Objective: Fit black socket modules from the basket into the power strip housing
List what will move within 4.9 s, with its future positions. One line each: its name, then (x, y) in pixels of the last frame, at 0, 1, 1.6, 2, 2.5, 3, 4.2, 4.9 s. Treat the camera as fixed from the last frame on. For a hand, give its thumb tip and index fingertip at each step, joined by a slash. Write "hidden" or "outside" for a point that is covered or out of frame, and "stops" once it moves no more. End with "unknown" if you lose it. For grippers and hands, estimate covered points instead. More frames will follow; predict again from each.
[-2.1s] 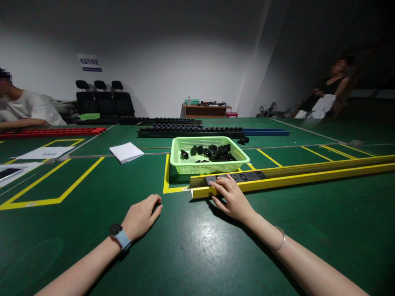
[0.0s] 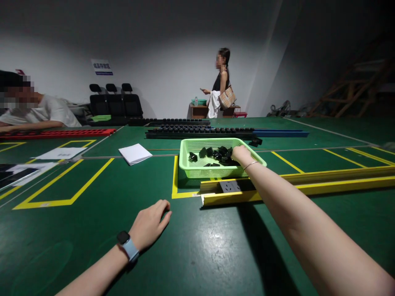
black three-pin socket module: hidden (207, 176) (203, 179) (198, 190) stops
right hand: (230, 153)/(234, 150) (205, 178)/(200, 170) (203, 190)/(200, 169) (196, 202)/(192, 180) (191, 202)/(191, 180) (193, 202)/(193, 182) (193, 201)/(191, 181) (195, 200)/(190, 181)

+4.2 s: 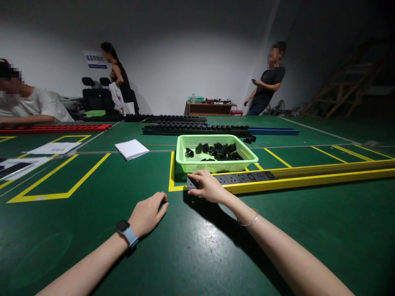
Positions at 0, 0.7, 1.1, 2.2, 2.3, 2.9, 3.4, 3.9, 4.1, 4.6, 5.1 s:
black three-pin socket module: (193, 184) (193, 183) (194, 185) (197, 185) (197, 185) (199, 184) (203, 182) (205, 181) stops
right hand: (189, 193)/(187, 175) (190, 192)/(186, 174) (190, 191)/(185, 183) (189, 190)/(193, 185) (189, 188)/(193, 185) (193, 185)/(196, 185) (199, 183)/(193, 181) (198, 183)/(198, 183) (198, 182)/(199, 183) (198, 179)/(201, 184) (200, 177)/(203, 183)

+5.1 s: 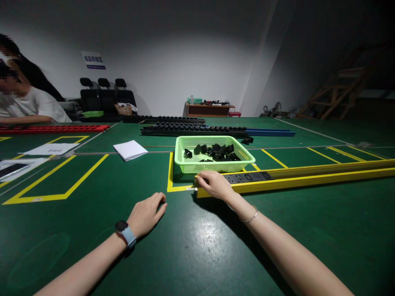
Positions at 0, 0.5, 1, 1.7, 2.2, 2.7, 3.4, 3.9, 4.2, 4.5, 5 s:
long yellow power strip housing: (302, 176) (302, 176) (312, 177) (302, 175) (303, 175) (303, 175) (303, 174) (296, 176) (287, 180) (281, 180) (283, 182)
black white-outlined socket module: (266, 175) (266, 175) (266, 175) (266, 175) (266, 175) (266, 175) (266, 175) (266, 175) (266, 175) (266, 175) (232, 182)
left hand: (165, 204)/(164, 205) (165, 204)/(164, 205) (164, 204)/(164, 205) (165, 204)/(164, 204) (165, 203)/(164, 204) (165, 204)/(164, 205) (165, 203)/(165, 204) (163, 197)/(162, 192) (163, 197)/(163, 185) stops
right hand: (199, 177)/(201, 184) (232, 157)/(226, 162) (281, 178)/(280, 181) (274, 184)/(282, 182) (274, 184)/(282, 181) (274, 184)/(281, 181) (275, 184)/(281, 181) (261, 186)/(268, 183) (246, 189)/(254, 186) (237, 190)/(245, 186) (226, 197)/(229, 177)

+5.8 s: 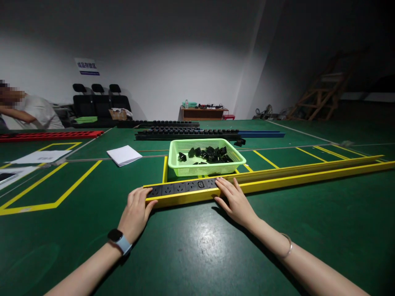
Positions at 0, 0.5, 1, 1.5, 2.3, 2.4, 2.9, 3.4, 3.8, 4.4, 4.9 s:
black white-outlined socket module: (221, 182) (220, 181) (222, 180) (223, 181) (223, 180) (223, 180) (223, 180) (224, 181) (228, 181) (231, 180) (231, 180)
right hand: (218, 198)/(215, 181) (218, 196)/(215, 182) (224, 191)/(219, 181) (223, 193)/(220, 183) (222, 191)/(221, 184) (222, 191)/(221, 184) (222, 190)/(221, 184) (223, 190)/(223, 185) (225, 189)/(224, 184) (217, 205)/(210, 191) (218, 198)/(211, 190)

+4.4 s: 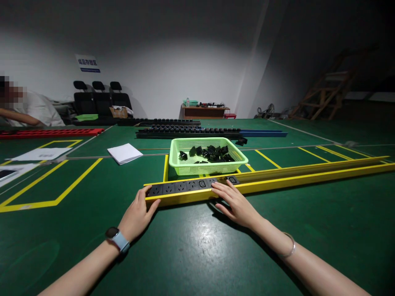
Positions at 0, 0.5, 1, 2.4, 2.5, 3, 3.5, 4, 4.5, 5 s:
right hand: (218, 205)/(211, 190) (219, 198)/(213, 190) (220, 195)/(213, 189) (217, 198)/(209, 188) (217, 198)/(210, 188) (220, 197)/(213, 188) (216, 198)/(212, 184) stops

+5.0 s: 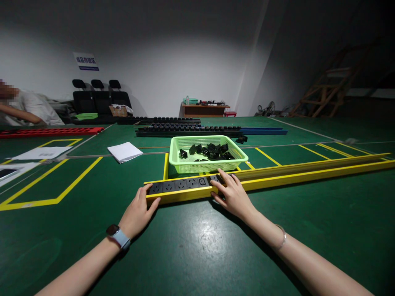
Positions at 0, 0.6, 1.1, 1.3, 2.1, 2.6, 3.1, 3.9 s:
black white-outlined socket module: (202, 182) (202, 182) (202, 182) (202, 182) (202, 182) (206, 181) (212, 180) (212, 180)
right hand: (215, 193)/(211, 182) (217, 190)/(215, 183) (216, 190)/(215, 183) (216, 190)/(215, 183) (215, 201)/(208, 187) (213, 205)/(206, 191) (215, 200)/(209, 186) (213, 191)/(208, 185)

